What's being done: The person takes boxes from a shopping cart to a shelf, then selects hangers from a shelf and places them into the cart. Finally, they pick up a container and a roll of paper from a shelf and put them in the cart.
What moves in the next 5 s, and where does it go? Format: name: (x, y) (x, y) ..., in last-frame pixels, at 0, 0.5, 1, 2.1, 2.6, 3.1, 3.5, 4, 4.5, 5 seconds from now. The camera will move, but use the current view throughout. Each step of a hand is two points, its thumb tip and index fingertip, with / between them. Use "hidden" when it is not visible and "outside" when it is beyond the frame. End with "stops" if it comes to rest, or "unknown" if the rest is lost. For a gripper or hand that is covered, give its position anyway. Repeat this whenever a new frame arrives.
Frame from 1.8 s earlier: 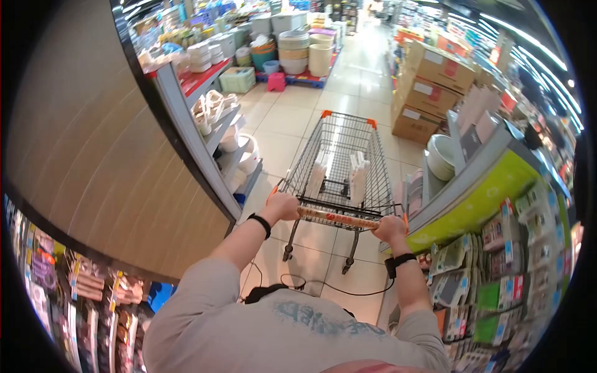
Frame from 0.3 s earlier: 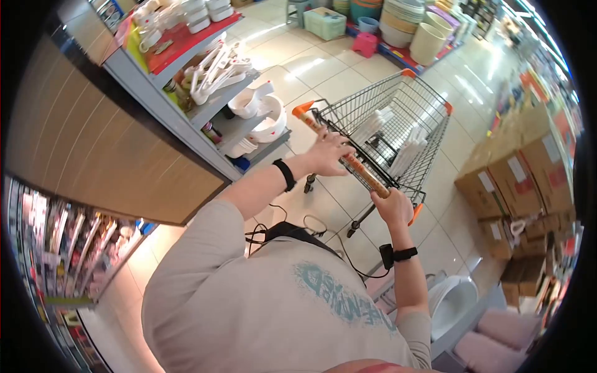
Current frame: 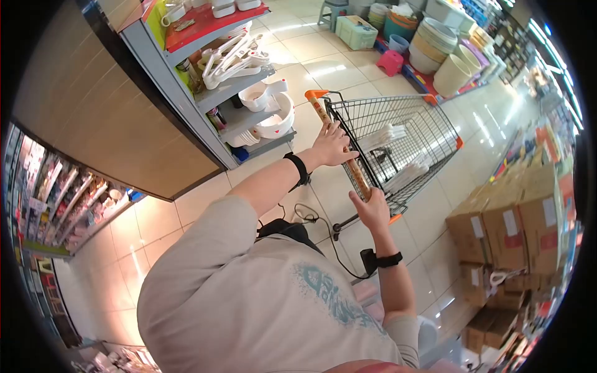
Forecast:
wire shopping cart with orange handle: (392, 154) (395, 121) (401, 104) (402, 89) (402, 87) (392, 82) stops
bundle of slim white hangers: (382, 134) (382, 134) (382, 134) (382, 134) (382, 134) (382, 134) (403, 85) (416, 60) (427, 13) (393, 26)
bundle of slim white hangers: (384, 141) (384, 141) (384, 141) (384, 141) (384, 141) (384, 141) (400, 95) (409, 80) (420, 48) (407, 55)
left hand: (356, 156)/(342, 147) (351, 101)/(345, 96) (383, 107)/(371, 100) (376, 66)/(370, 63) (367, 61)/(357, 47) (368, 60)/(357, 53) (367, 60)/(359, 53) (370, 59)/(359, 51) (397, 53)/(383, 31) (388, 73)/(380, 65)
right hand: (351, 194)/(371, 191) (395, 163)/(404, 158) (418, 136)/(426, 129) (444, 96)/(444, 96) (422, 88)/(425, 87) (410, 96)/(408, 88) (413, 95)/(409, 91) (427, 79)/(422, 73) (445, 43)/(443, 34) (419, 37)/(417, 29)

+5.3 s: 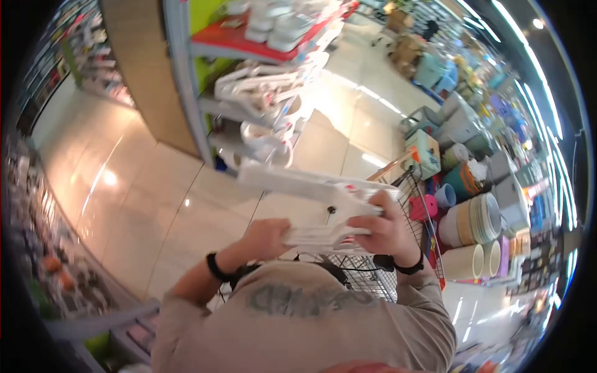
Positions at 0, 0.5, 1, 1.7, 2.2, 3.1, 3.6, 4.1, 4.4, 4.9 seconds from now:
bundle of slim white hangers: (312, 186) (273, 194) (254, 179) (233, 143) (250, 105) (258, 94) (256, 95) (256, 96) (253, 114) (271, 101)
bundle of slim white hangers: (322, 238) (278, 235) (269, 210) (245, 170) (204, 154) (201, 141) (210, 142) (223, 139) (231, 143) (236, 131)
left hand: (294, 246)/(284, 232) (225, 243)/(221, 234) (233, 220)/(226, 212) (201, 181)/(198, 170) (170, 157)/(164, 149) (169, 174)/(164, 165) (184, 173)/(177, 165) (193, 166)/(187, 157) (194, 174)/(187, 163) (196, 141)/(193, 134)
right hand: (354, 232)/(352, 222) (303, 186)/(301, 164) (290, 172)/(287, 155) (278, 129)/(273, 117) (283, 97)/(286, 94) (302, 74)/(304, 76) (302, 75)/(304, 76) (298, 76)/(300, 76) (291, 76)/(293, 74) (279, 79)/(279, 77)

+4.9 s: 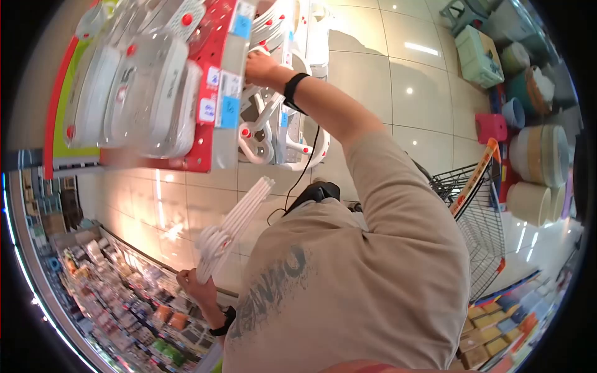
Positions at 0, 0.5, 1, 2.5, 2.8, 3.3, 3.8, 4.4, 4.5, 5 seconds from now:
wire shopping cart with orange handle: (474, 224) (474, 224) (474, 224) (474, 224) (474, 224) (474, 224) (474, 224) (474, 224) (474, 224) (453, 271)
bundle of slim white hangers: (233, 227) (247, 218) (241, 202) (244, 149) (254, 142) (251, 129) (239, 117) stops
left hand: (205, 273)/(197, 273) (211, 267)/(203, 264) (210, 248)/(201, 243) (210, 156)/(205, 142) (209, 154)/(207, 138) (211, 156)/(205, 143) (223, 191)/(215, 184) (317, 237)/(316, 229) (345, 250)/(349, 238) (397, 261)/(413, 238)
right hand: (248, 80)/(247, 75) (246, 77)/(244, 76) (256, 105)/(257, 92) (285, 93)/(280, 81) (287, 90)/(277, 78) (323, 107)/(324, 84) (349, 274)/(367, 250) (398, 323)/(407, 320) (403, 325)/(409, 322) (421, 326)/(426, 323)

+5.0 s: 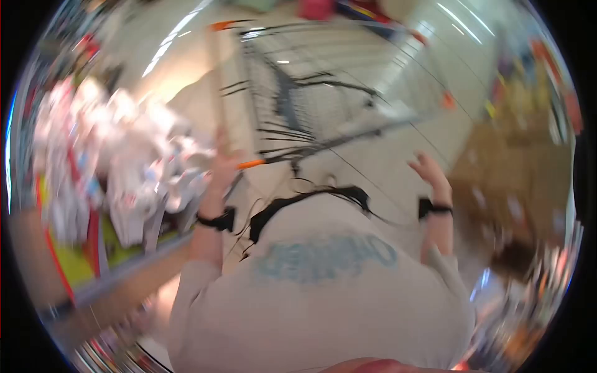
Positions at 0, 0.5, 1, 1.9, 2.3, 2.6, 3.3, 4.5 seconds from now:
wire shopping cart with orange handle: (322, 93) (316, 81) (314, 80) (322, 88) stops
bundle of thick white hangers with red dots: (378, 117) (378, 117) (378, 117) (361, 120) (359, 120) (359, 118) (351, 92) (251, 88)
bundle of small white hangers with red dots: (380, 122) (380, 122) (380, 122) (363, 126) (361, 125) (363, 125) (359, 104) (280, 132)
left hand: (245, 153)/(226, 129) (233, 150)/(211, 124) (229, 146)/(209, 134) (230, 146)/(219, 151) (230, 146)/(219, 152) (230, 146)/(221, 153) (230, 145)/(220, 152) (264, 179)/(215, 172)
right hand: (410, 163)/(417, 154) (428, 127)/(433, 120) (390, 77)/(383, 59) (375, 122)/(368, 112) (381, 122)/(377, 120) (383, 117)/(379, 118) (376, 92)/(372, 89) (322, 94)/(288, 74)

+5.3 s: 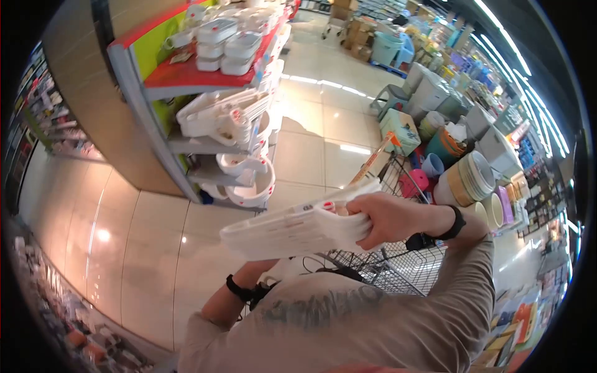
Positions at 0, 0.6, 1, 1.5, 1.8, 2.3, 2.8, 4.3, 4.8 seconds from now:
bundle of thick white hangers with red dots: (298, 227) (217, 242) (214, 190) (223, 162) (204, 172) (199, 191) (207, 162) (211, 130) (211, 142)
bundle of small white hangers with red dots: (294, 247) (245, 271) (229, 219) (225, 176) (206, 179) (193, 189) (199, 193) (192, 213) (188, 217)
left hand: (278, 233)/(291, 217) (202, 265)/(201, 244) (181, 230)/(188, 206) (198, 175)/(193, 160) (198, 178)/(188, 164) (190, 187)/(182, 170) (195, 192)/(189, 184) (179, 217)/(175, 223) (172, 219)/(169, 227)
right hand: (362, 245)/(354, 223) (287, 226)/(261, 217) (271, 173)/(255, 166) (286, 154)/(282, 146) (271, 162)/(259, 146) (235, 161)/(210, 155) (236, 145)/(232, 142) (247, 119)/(241, 112) (239, 121)/(233, 113)

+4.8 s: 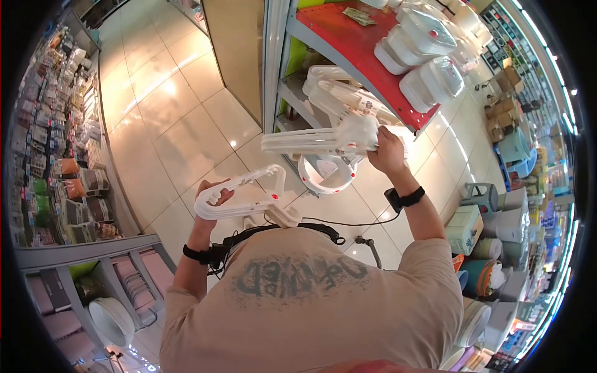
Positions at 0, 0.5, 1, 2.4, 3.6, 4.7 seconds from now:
bundle of thick white hangers with red dots: (326, 140) (340, 138) (357, 114) (346, 109) stops
bundle of small white hangers with red dots: (244, 198) (238, 203) (240, 211) (255, 221) (254, 224) (236, 184)
left hand: (227, 189)/(218, 190) (220, 196)/(212, 198) (219, 205)/(211, 207) (237, 216)/(230, 220) (238, 221)/(232, 223) (218, 167)/(215, 165)
right hand: (371, 146)/(373, 133) (376, 139)/(373, 129) (402, 120)/(403, 116) (386, 82)/(388, 73) (376, 74)/(378, 70) (393, 136)/(401, 127)

